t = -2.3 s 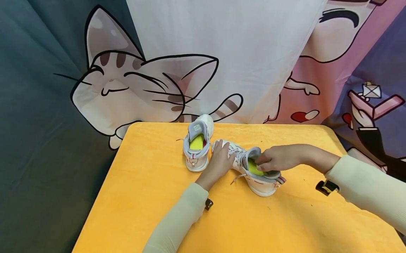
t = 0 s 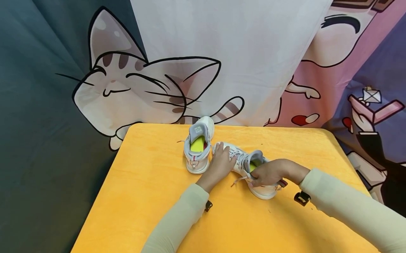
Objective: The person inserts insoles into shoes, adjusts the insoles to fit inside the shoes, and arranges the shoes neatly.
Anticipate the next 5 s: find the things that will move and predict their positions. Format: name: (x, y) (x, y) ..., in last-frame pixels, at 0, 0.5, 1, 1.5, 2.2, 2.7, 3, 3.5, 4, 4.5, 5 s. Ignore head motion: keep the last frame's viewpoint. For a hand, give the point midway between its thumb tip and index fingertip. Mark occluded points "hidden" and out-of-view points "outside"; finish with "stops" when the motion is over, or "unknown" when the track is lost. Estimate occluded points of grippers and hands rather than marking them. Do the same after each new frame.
white and peach sneaker: (251, 170) (251, 170) (251, 170) (252, 170) (251, 167) (240, 149) (235, 146) stops
yellow-green insole: (254, 167) (254, 169) (257, 171) (257, 171) (255, 166) (242, 148) (237, 144) (233, 145) stops
left hand: (233, 152) (233, 152) (244, 169) (247, 180) (245, 171) (235, 148) (228, 141) (223, 140) (219, 134) (184, 134) (190, 144)
right hand: (256, 187) (254, 185) (266, 156) (264, 161) (263, 165) (251, 151) (244, 149) (241, 150) (240, 149) (240, 144) (239, 148)

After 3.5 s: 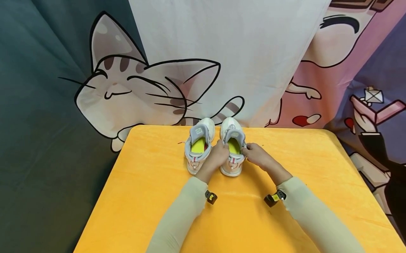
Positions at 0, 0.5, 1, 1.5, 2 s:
white and peach sneaker: (199, 146) (199, 146) (200, 146) (200, 146) (208, 147)
left hand: (224, 141) (219, 135) (185, 136) (191, 145) (199, 145)

